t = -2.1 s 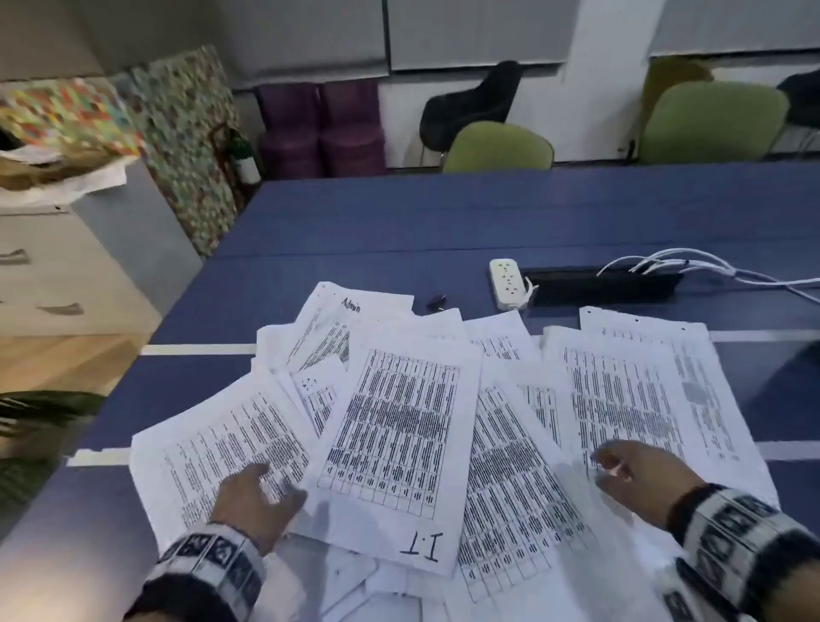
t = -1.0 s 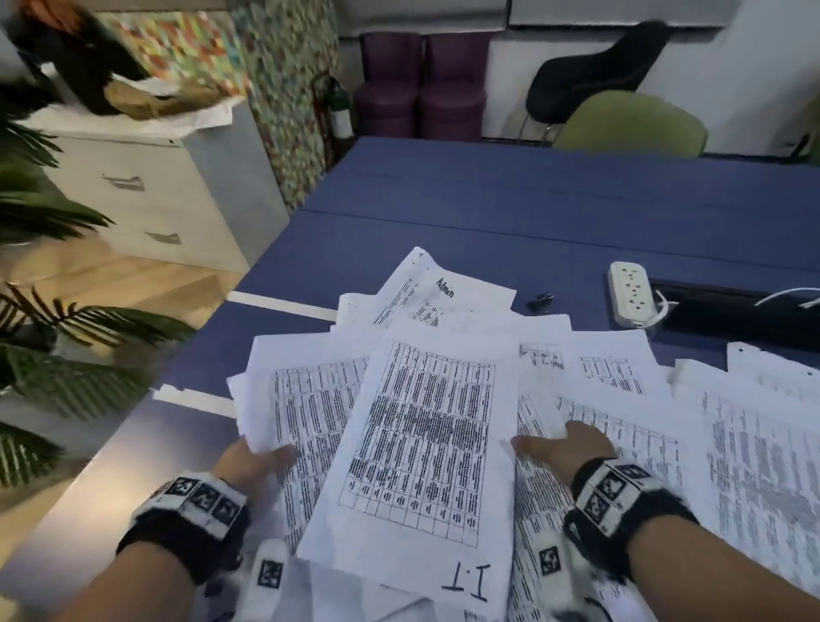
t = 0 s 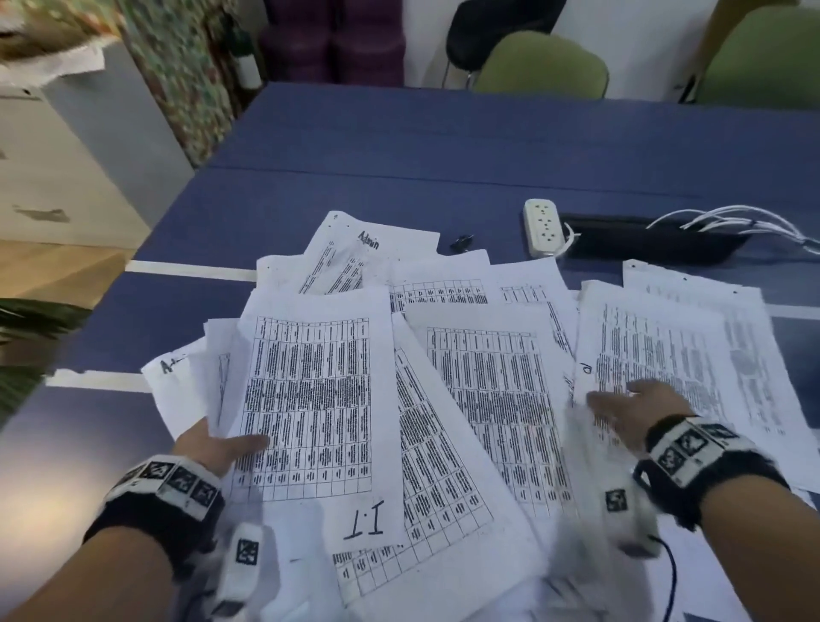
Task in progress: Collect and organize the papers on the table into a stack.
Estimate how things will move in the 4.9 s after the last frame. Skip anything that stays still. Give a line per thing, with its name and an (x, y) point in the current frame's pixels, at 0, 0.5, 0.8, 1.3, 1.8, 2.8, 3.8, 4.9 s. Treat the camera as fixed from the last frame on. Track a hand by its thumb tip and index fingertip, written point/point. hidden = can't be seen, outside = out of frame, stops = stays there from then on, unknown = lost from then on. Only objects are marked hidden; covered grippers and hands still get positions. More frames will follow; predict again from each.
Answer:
stack of printed white papers: (359, 423) (347, 432) (332, 428) (319, 429) (333, 426) (366, 415) (353, 423) (336, 428)
left hand: (274, 440)/(215, 424) (271, 445)/(231, 441) (260, 449)/(233, 438) (260, 450)/(226, 450) (259, 451)/(211, 453) (268, 413)/(221, 438) (263, 448)/(214, 449) (274, 416)/(207, 435)
right hand: (566, 398)/(608, 397) (494, 415)/(495, 423) (389, 395)/(427, 393) (519, 358)/(547, 345) (604, 416)/(653, 398) (460, 384)/(475, 360) (569, 392)/(597, 391) (396, 413)/(395, 399)

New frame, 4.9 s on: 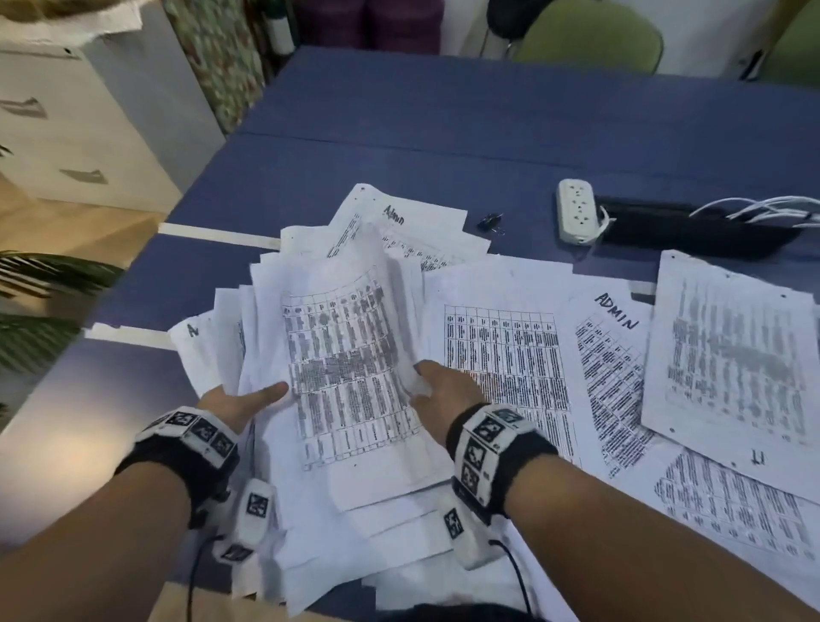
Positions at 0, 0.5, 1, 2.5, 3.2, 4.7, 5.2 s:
stack of printed white papers: (352, 398) (358, 406) (365, 397) (397, 399) (397, 400) (418, 387) (399, 403)
left hand: (294, 381)/(230, 395) (297, 401)/(243, 413) (280, 387)/(237, 391) (323, 389)/(279, 395) (324, 389)/(281, 399) (331, 380)/(284, 377) (335, 384)/(284, 391)
right hand: (412, 388)/(411, 374) (547, 391)/(577, 391) (734, 428)/(751, 396) (679, 405)/(728, 391) (726, 419)/(751, 433) (737, 238)/(747, 223) (493, 385)/(489, 362)

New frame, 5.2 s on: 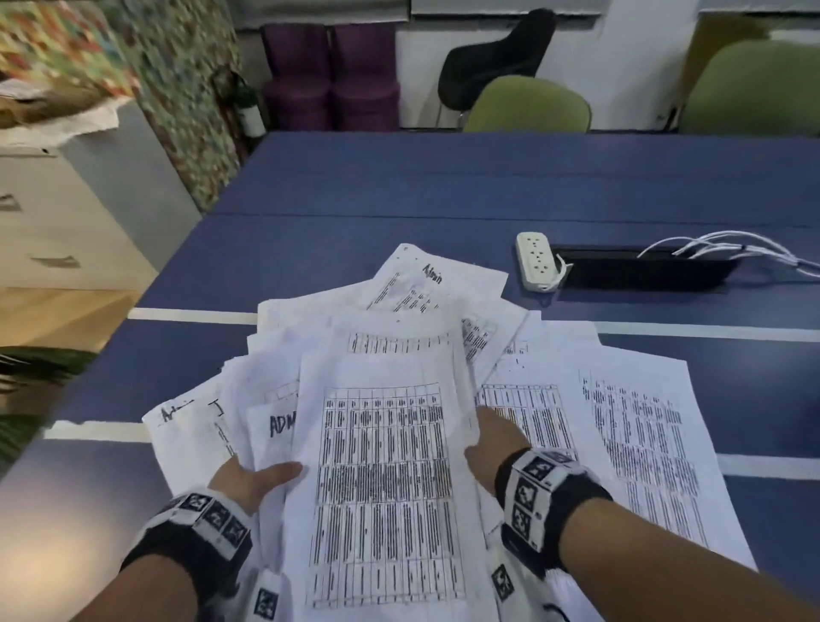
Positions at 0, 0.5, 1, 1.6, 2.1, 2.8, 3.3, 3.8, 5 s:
stack of printed white papers: (382, 475) (380, 480) (378, 496) (381, 491) (380, 491) (411, 460) (357, 463) (354, 464) (367, 468)
left hand: (314, 461)/(262, 474) (308, 477)/(258, 483) (299, 474)/(261, 491) (310, 477)/(275, 491) (302, 478)/(252, 481) (292, 446)/(261, 471) (295, 474)/(267, 485) (297, 476)/(272, 479) (307, 455)/(269, 475)
right hand: (476, 444)/(470, 419) (564, 440)/(599, 438) (618, 422)/(632, 414) (600, 430)/(658, 434) (689, 407)/(704, 416) (511, 417)/(515, 410) (418, 411)/(421, 411) (480, 359)/(497, 360) (535, 397)/(568, 400)

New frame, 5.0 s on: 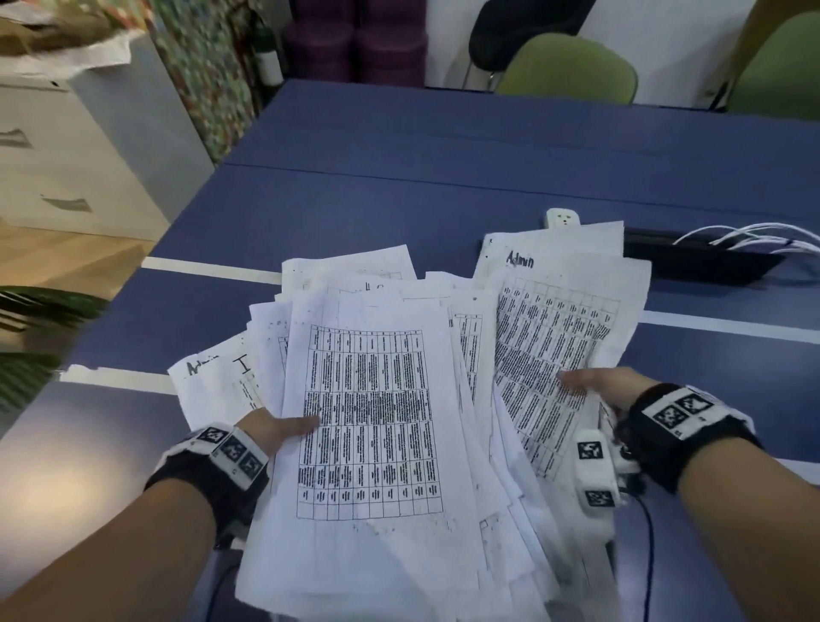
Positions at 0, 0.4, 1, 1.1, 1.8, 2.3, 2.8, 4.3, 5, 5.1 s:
stack of printed white papers: (378, 436) (379, 434) (373, 436) (378, 441) (385, 426) (394, 419) (385, 425) (420, 402) (375, 400) (377, 404)
left hand: (319, 418)/(279, 434) (320, 419)/(279, 436) (320, 421)/(279, 440) (320, 421)/(283, 439) (319, 432)/(280, 435) (326, 426)/(293, 432) (320, 427)/(289, 440) (253, 435)/(191, 428) (305, 401)/(292, 411) (313, 427)/(304, 422)
right hand: (555, 381)/(587, 386) (604, 367)/(611, 371) (707, 171)/(723, 201) (615, 249)/(632, 281) (499, 373)/(511, 372) (581, 423)/(599, 421) (701, 219)/(723, 215) (509, 391)/(528, 397) (421, 384)/(466, 372) (423, 385)/(457, 378)

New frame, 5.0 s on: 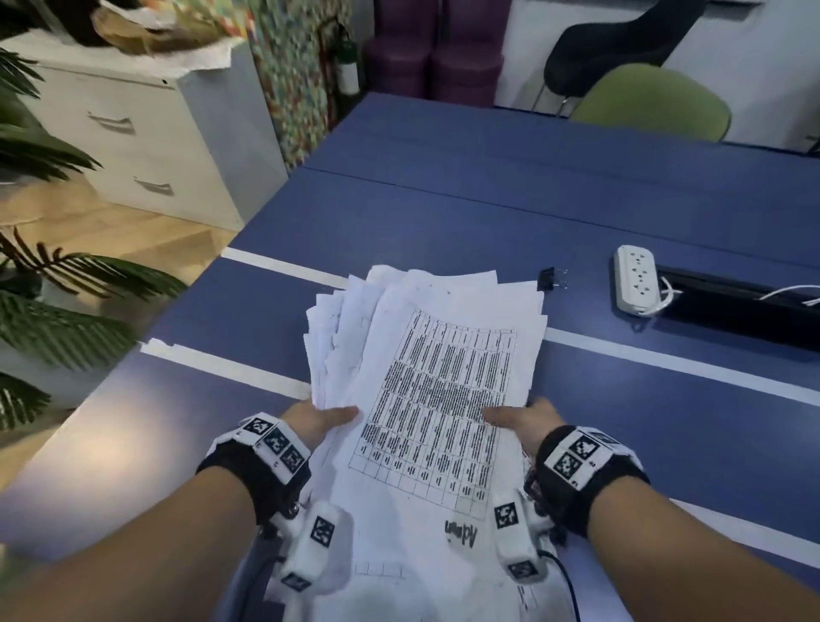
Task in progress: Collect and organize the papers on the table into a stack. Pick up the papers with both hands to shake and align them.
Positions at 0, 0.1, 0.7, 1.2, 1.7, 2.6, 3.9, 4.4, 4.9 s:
stack of printed white papers: (423, 417) (425, 421) (540, 265) (649, 264) (742, 214) (762, 286) (709, 308) (739, 275) (776, 282)
left hand: (356, 407)/(341, 414) (361, 434)/(352, 427) (465, 308)/(459, 279) (493, 225)/(492, 235) (583, 295)/(561, 244) (551, 371)/(530, 235) outside (495, 216)/(430, 193) (580, 328)/(545, 284)
right hand: (473, 409)/(517, 403) (475, 410)/(506, 408) (596, 300)/(617, 317) (738, 307)/(780, 309) (756, 316)/(792, 276) outside (719, 369)/(761, 358) outside outside

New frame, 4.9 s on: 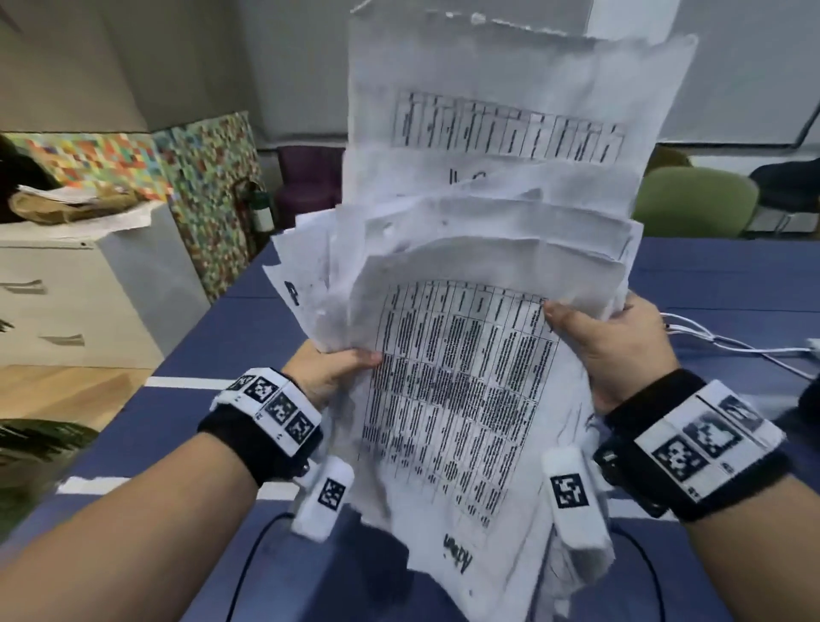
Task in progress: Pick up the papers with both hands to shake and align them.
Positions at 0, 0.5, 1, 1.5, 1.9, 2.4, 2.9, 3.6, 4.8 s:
stack of printed white papers: (474, 314) (457, 311) (452, 284) (455, 353) (454, 353) (464, 321) (467, 321) (466, 323) (463, 299)
left hand: (394, 360)/(382, 342) (379, 371)/(367, 368) (386, 357)/(372, 336) (374, 390)/(360, 363) (376, 373)/(373, 340) (412, 374)/(375, 308) (387, 272)/(379, 265) (388, 239)/(391, 242) (384, 370)/(372, 367)
right hand: (538, 300)/(556, 283) (505, 347)/(517, 335) (493, 335)/(505, 320) (515, 385)/(516, 350) (516, 375)/(508, 344) (489, 362)/(507, 332) (487, 368)/(500, 361) (490, 367)/(507, 343) (488, 351)/(504, 337)

